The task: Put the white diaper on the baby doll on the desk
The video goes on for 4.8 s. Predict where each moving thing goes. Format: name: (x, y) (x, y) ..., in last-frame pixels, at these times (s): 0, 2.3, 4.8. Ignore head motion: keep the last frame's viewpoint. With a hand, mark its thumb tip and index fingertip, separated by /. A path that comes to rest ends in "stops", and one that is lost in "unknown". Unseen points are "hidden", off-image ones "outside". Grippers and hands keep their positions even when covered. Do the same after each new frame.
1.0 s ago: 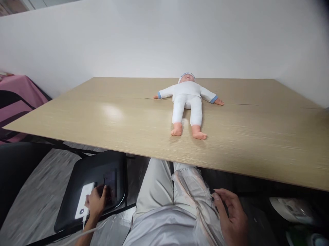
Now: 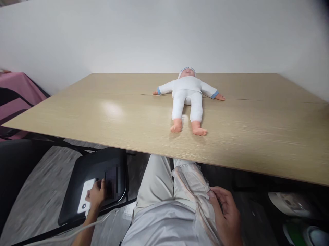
white diaper with orange print: (196, 195) (186, 157) (187, 116)
left hand: (104, 180)/(103, 182) (167, 172)/(167, 167) (173, 114)/(180, 109)
right hand: (210, 194)/(211, 191) (177, 157)/(177, 139) (211, 111)/(199, 110)

